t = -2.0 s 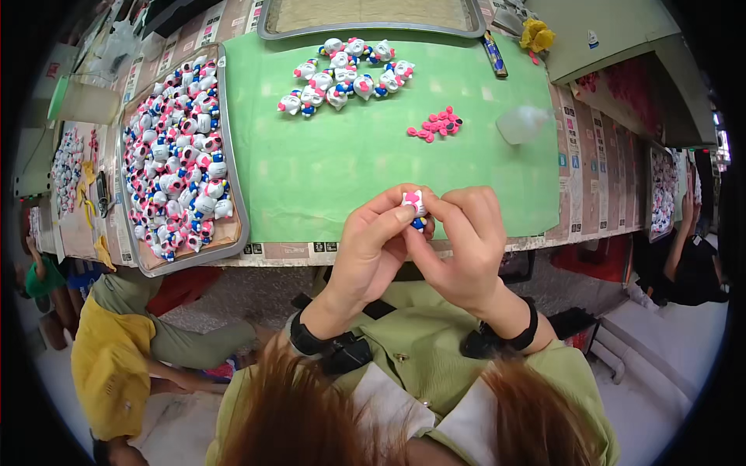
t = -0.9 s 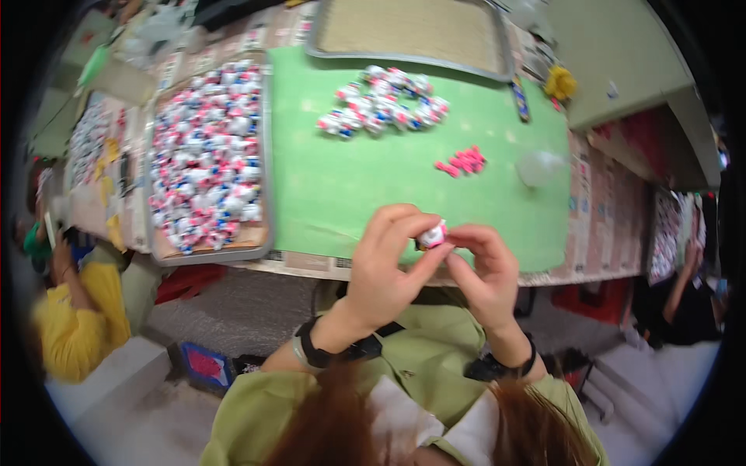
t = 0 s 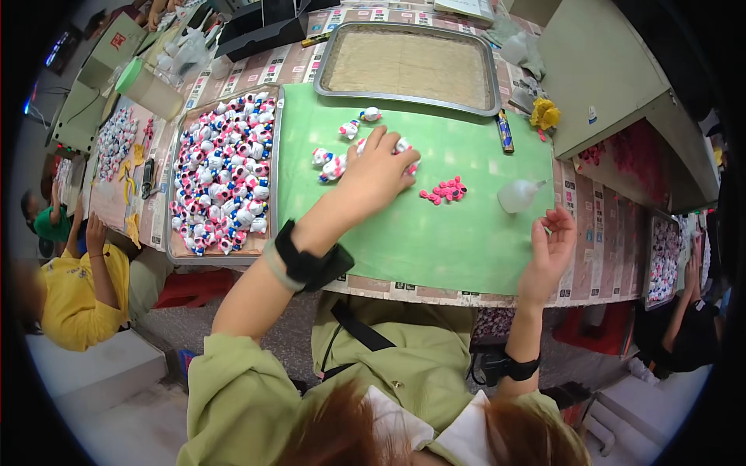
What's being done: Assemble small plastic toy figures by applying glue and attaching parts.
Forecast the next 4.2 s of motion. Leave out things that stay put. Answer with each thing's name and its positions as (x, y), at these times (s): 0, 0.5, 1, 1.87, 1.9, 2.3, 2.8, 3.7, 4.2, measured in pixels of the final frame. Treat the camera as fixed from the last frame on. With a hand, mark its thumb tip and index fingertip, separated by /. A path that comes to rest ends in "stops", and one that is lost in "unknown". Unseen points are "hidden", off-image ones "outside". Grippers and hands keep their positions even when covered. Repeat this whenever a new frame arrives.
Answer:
translucent glue bottle: (518, 196) (527, 204) (483, 269) (478, 278) (478, 278) (474, 278) (477, 281) (484, 277) (535, 192)
white cat figure: hidden (394, 196) (404, 240) (405, 244) (405, 244) (406, 244) (404, 244) (401, 244) (380, 231)
left hand: (408, 182)/(413, 160) (410, 202)/(404, 185) (405, 254)/(405, 228) (409, 260)/(407, 230) (408, 259)/(406, 230) (409, 260)/(407, 231) (409, 259)/(405, 229) (402, 259)/(401, 230) (383, 247)/(381, 219)
right hand: (535, 225)/(556, 206) (518, 199)/(527, 183) (464, 284)/(497, 257) (454, 298)/(491, 264) (456, 298)/(493, 264) (452, 298)/(489, 265) (454, 302)/(491, 267) (460, 292)/(496, 263) (528, 193)/(548, 183)

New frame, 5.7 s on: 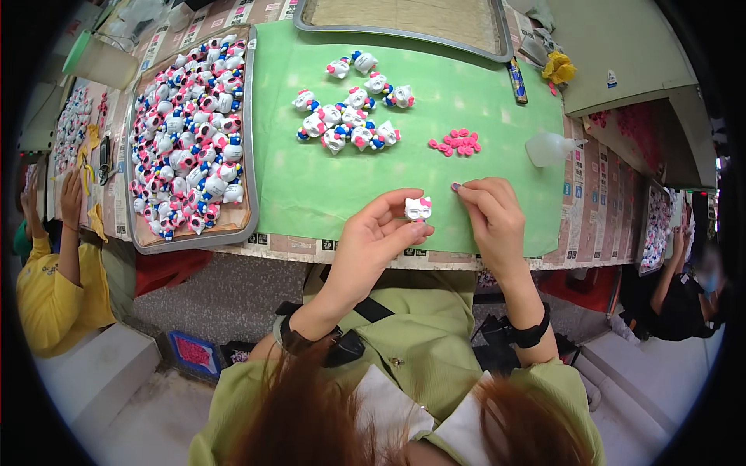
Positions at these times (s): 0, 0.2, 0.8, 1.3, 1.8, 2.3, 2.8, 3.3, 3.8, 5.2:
translucent glue bottle: (548, 149) (548, 149) (548, 149) (548, 149) (548, 149) (548, 149) (548, 149) (548, 149) (548, 149) (521, 253)
white cat figure: (417, 210) (422, 210) (427, 219) (433, 232) (428, 229) (430, 228) (429, 221) (428, 223) hidden hidden
white cat figure: (311, 127) (311, 127) (311, 127) (311, 127) (311, 127) (311, 127) (311, 127) (311, 127) (311, 127) (421, 201)
pink toy sunglasses: (457, 188) (456, 200) (424, 226) (437, 239) (435, 230) (432, 221) (442, 225) hidden hidden hidden
left hand: (419, 224)/(418, 194) (421, 227)/(418, 197) (423, 236)/(426, 203) (427, 249)/(428, 220) (421, 243)/(423, 213) (417, 220)/(436, 207) (429, 240)/(430, 202) (433, 235)/(433, 211) (215, 136)/(207, 113) (426, 224)/(423, 183)
right hand: (470, 199)/(469, 191) (466, 212)/(469, 202) (447, 243)/(439, 223) (445, 244)/(443, 222) (436, 251)/(441, 216) (428, 247)/(443, 215) (445, 247)/(448, 211) (444, 233)/(440, 216) (502, 217)/(502, 200) (493, 276)/(535, 239)

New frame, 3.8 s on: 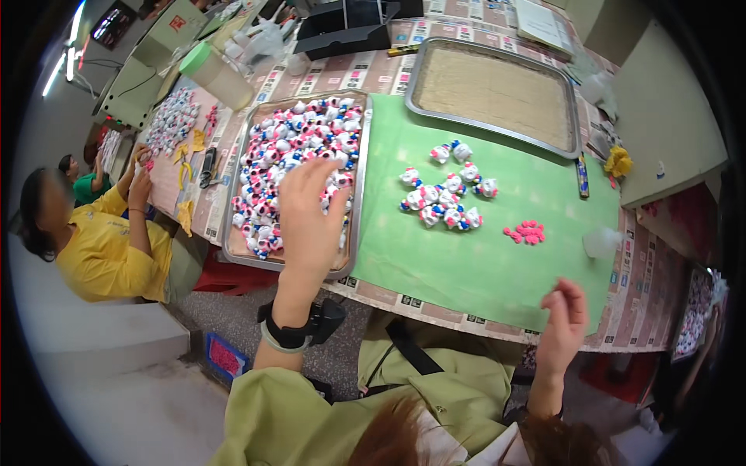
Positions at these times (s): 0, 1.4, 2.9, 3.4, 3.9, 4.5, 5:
translucent glue bottle: (601, 242) (559, 324) (559, 325) (568, 322) (558, 322) (594, 216) (593, 218)
white cat figure: (414, 200) (491, 276) (489, 278) (489, 277) (486, 277) (464, 269) (481, 274)
left hand: (338, 186)/(336, 166) (491, 295)/(495, 261) (488, 294)/(491, 262) (487, 294)/(491, 262) (485, 293)/(488, 261) (466, 286)/(466, 256) (481, 292)/(486, 264)
right hand: (553, 299)/(555, 284) (534, 343)/(573, 317) (535, 336)/(569, 316) (546, 337)/(579, 314) (535, 334)/(568, 314) (590, 228)/(609, 218) (546, 256)/(547, 244)

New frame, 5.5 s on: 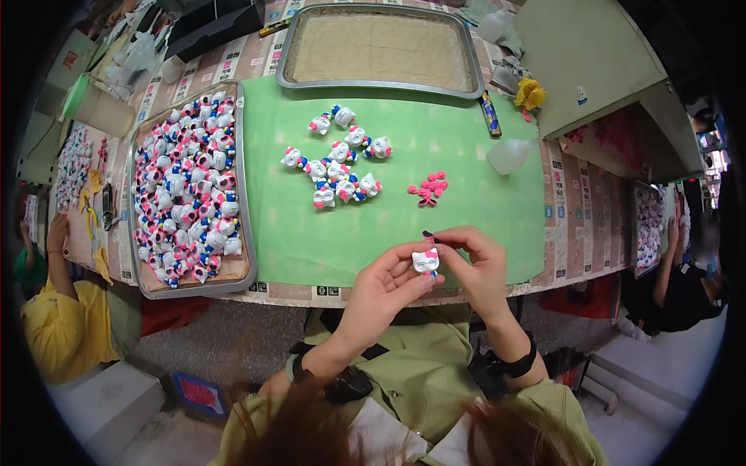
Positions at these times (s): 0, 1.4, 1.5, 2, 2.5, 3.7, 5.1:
pink toy sunglasses: (428, 236) (419, 270) (420, 272) (421, 276) (424, 274) (420, 273) (433, 274)
left hand: (427, 278)/(430, 245) (416, 275)/(420, 244) (417, 277)/(420, 245) (418, 282)/(422, 256) (411, 277)/(417, 246) (410, 272)/(421, 245) (420, 274)/(427, 245)
right hand: (443, 247)/(441, 236) (434, 270)/(444, 255) (432, 271)/(439, 251) (432, 282)/(428, 248) (428, 282)/(429, 249) (421, 278)/(430, 252) (427, 282)/(433, 251)

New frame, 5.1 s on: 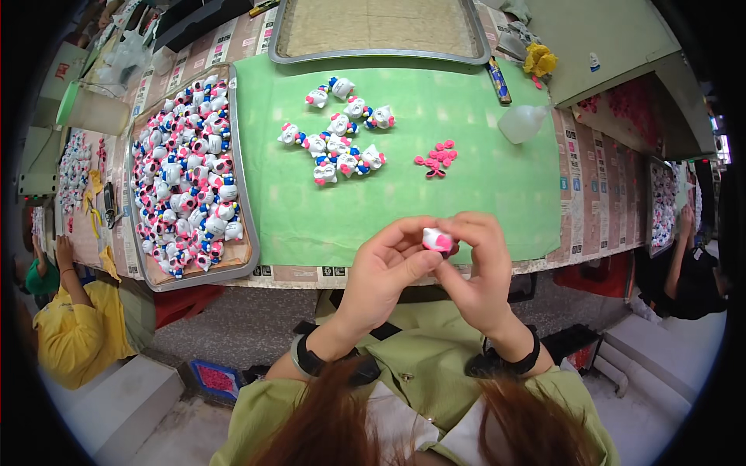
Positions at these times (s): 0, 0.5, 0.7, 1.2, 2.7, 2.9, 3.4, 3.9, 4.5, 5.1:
translucent glue bottle: (522, 123) (522, 123) (522, 123) (522, 123) (509, 235) (511, 275) (503, 271) (503, 269) (513, 270) (532, 248)
white cat figure: (437, 241) (439, 252) (436, 254) (433, 243) (264, 152) stops
white cat figure: (325, 172) (325, 172) (325, 172) (325, 172) (408, 220) (411, 229) (413, 232) (413, 232) (411, 230) (405, 229)
pink toy sunglasses: (444, 250) (440, 260) (439, 262) (432, 239) hidden hidden hidden hidden hidden hidden
left hand: (429, 252)/(437, 220) (428, 264)/(435, 235) (428, 265)/(434, 236) (438, 260)/(430, 231) (408, 235)/(403, 197) (422, 245)/(404, 213) (427, 251)/(407, 218) (427, 252)/(407, 217) (419, 250)/(403, 215) (416, 250)/(397, 212)
right hand: (438, 259)/(443, 226) (442, 262)/(448, 239) (441, 263)/(446, 242) (444, 240)/(441, 236) (498, 252)/(518, 221) (485, 296)/(527, 255) (476, 292)/(518, 252) (476, 290)/(517, 250) (485, 292)/(528, 251) (524, 259)/(549, 228)

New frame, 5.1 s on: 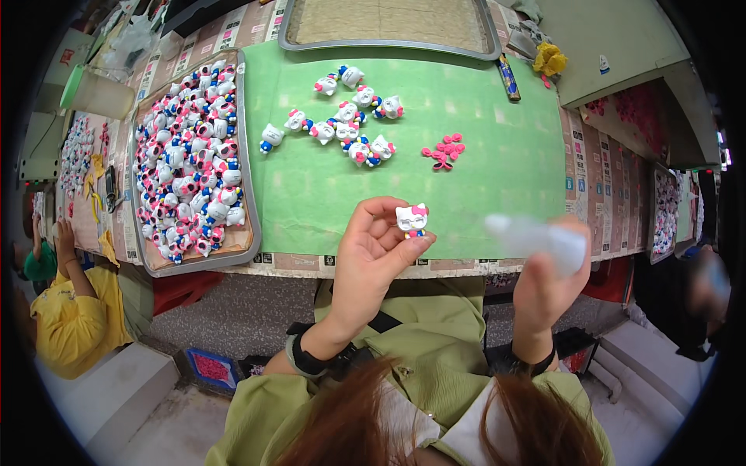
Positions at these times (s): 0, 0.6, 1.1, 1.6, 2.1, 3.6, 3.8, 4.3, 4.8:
translucent glue bottle: (540, 242) (533, 137) stops
white cat figure: (270, 137) (270, 137) (270, 137) (270, 137) (270, 137) (270, 137) (270, 137) (219, 148) (171, 161)
white cat figure: (411, 219) (390, 207) (397, 214) (411, 220) (426, 244) (423, 233) (422, 226) hidden hidden
pink toy sunglasses: (442, 167) (442, 167) (439, 168) (409, 223) (422, 256) hidden hidden hidden hidden
left hand: (421, 242)/(403, 203) (398, 225)/(383, 192) (403, 233)/(390, 198) (417, 239)/(406, 205) (418, 261)/(418, 233) (413, 227)/(432, 215) (409, 224)/(423, 207) (284, 146)/(280, 137) (180, 166)/(177, 142)
right hand: (531, 254)/(555, 225) (479, 175)/(483, 167) (454, 178)/(453, 171) (440, 243)/(426, 222) (434, 256)/(437, 233) (423, 247)/(430, 220) (423, 245)/(430, 208) (445, 245)/(448, 223) (443, 246)/(441, 231)

